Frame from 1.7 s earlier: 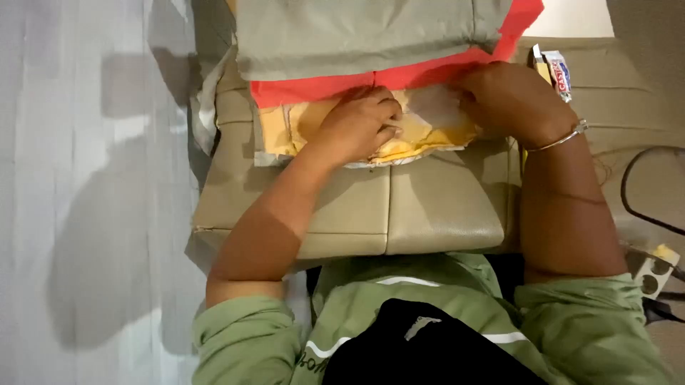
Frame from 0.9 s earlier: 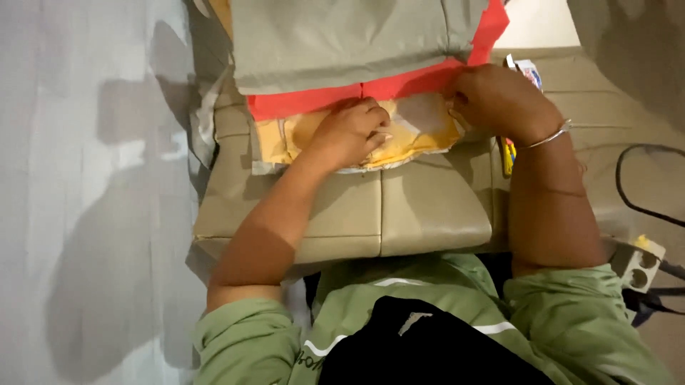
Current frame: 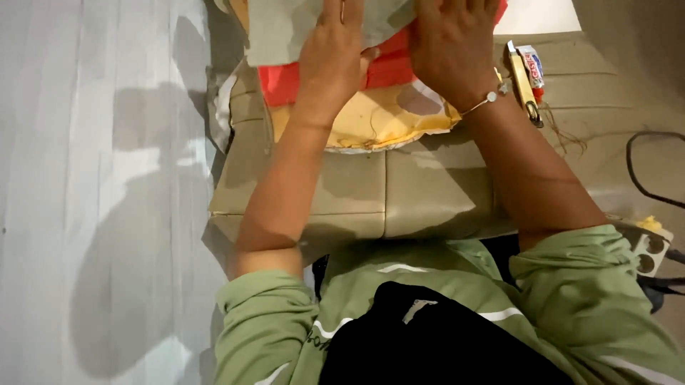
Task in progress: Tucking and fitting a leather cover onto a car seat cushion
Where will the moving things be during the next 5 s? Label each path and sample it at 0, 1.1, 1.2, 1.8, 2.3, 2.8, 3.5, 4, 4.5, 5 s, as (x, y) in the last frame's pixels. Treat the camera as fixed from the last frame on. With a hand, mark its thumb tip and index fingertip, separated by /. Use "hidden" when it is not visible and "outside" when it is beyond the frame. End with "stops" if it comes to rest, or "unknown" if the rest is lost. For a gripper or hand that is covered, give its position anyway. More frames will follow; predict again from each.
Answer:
grey leather seat cover with yellow foam backing: (380, 41) (369, 49) (370, 44) (369, 28) (368, 38) (364, 27) (368, 26) (368, 33) (369, 43) (370, 49)
left hand: (368, 51)/outside (376, 140)/(372, 124) (380, 130)/(376, 109) (378, 111)/(371, 97) (370, 123)/(370, 100) (375, 14)/(358, 0) (371, 3)/outside (368, 2)/(358, 7) outside unknown

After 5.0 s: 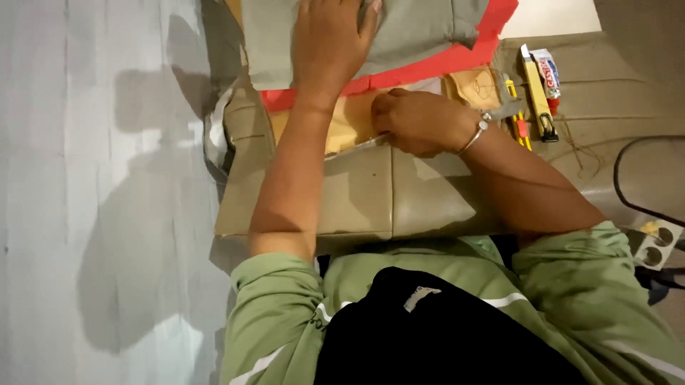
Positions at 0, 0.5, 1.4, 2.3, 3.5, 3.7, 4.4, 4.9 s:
grey leather seat cover with yellow foam backing: (377, 49) (374, 50) (378, 43) (374, 30) (368, 39) (366, 42) (373, 32) (368, 40)
right hand: (386, 139)/(383, 133) (387, 150)/(382, 133) (390, 152)/(382, 130) (394, 144)/(383, 133) (434, 91)/(434, 89) (468, 49)/(467, 47) (424, 94)/(423, 88) (419, 118)/(412, 106)

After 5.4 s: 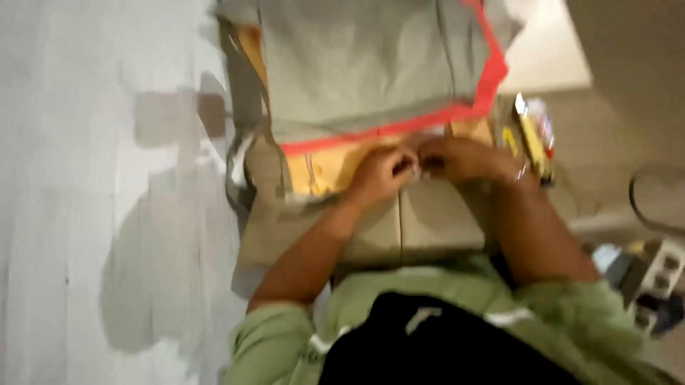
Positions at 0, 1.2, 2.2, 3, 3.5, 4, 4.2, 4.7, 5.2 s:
left hand: (415, 167)/(415, 158) (392, 124)/(404, 127) (402, 150)/(398, 125) (385, 132)/(387, 133) (388, 133)/(393, 132) (391, 144)/(392, 135) (382, 144)/(382, 132) (394, 179)/(396, 162) (399, 186)/(395, 170)
right hand: (433, 169)/(417, 161) (424, 136)/(423, 134) (425, 129)/(429, 131) (424, 132)/(428, 132) (424, 129)/(427, 131) (422, 130)/(425, 130) (422, 129)/(426, 129) (423, 155)/(417, 149) (419, 176)/(412, 171)

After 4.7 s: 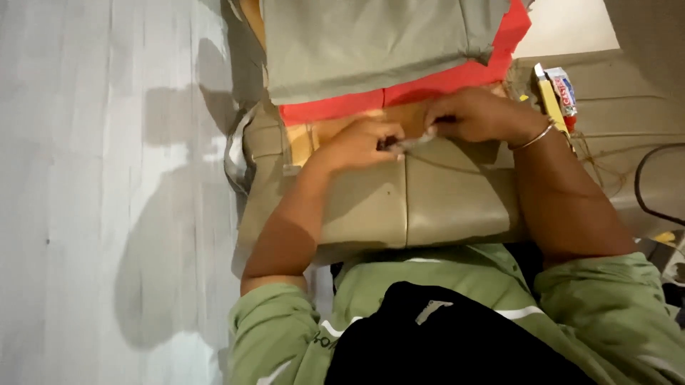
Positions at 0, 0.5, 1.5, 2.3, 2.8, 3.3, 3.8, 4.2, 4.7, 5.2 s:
grey leather seat cover with yellow foam backing: (385, 53) (380, 51) (381, 53) (376, 29) (376, 30) (375, 26) (377, 29) (376, 30) (375, 34) (372, 35)
right hand: (430, 131)/(423, 125) (425, 155)/(418, 151) (427, 150)/(420, 147) (426, 146)/(421, 145) (422, 147)/(420, 144) (421, 146)/(420, 142) (422, 137)/(422, 132) (427, 136)/(419, 130) (426, 138)/(420, 130) (426, 143)/(416, 131)

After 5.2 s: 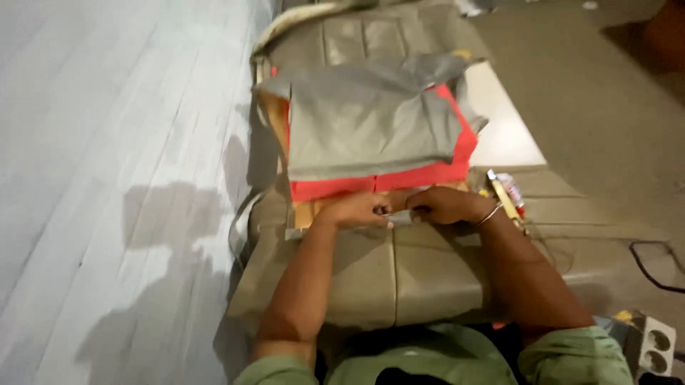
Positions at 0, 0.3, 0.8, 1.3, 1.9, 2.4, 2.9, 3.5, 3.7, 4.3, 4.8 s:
left hand: (391, 224)/(389, 217) (390, 194)/(389, 194) (394, 188)/(391, 187) (388, 190)/(390, 184) (390, 196)/(392, 191) (382, 182)/(385, 180) (387, 185)/(388, 181) (387, 202)/(388, 197) (387, 199)/(382, 195) (389, 203)/(392, 195) (392, 207)/(387, 200)
right hand: (414, 220)/(405, 210) (420, 198)/(414, 194) (420, 189)/(413, 187) (417, 190)/(414, 192) (417, 199)/(411, 195) (419, 203)/(412, 199) stops

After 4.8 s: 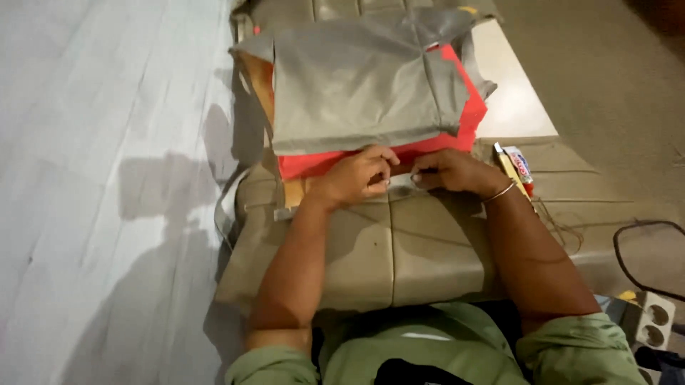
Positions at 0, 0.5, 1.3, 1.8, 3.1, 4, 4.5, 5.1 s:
left hand: (389, 187)/(384, 179) (391, 187)/(386, 181) (386, 193)/(384, 186) (384, 196)/(383, 190) (384, 193)/(382, 194) (388, 200)/(384, 191) (379, 189)/(376, 187) (390, 195)/(387, 190)
right hand: (419, 183)/(411, 177) (412, 188)/(402, 177) (408, 192)/(401, 187) (406, 196)/(398, 187) (410, 193)/(403, 191) (410, 196)/(409, 193) (414, 197)/(404, 192) (408, 199)/(404, 191)

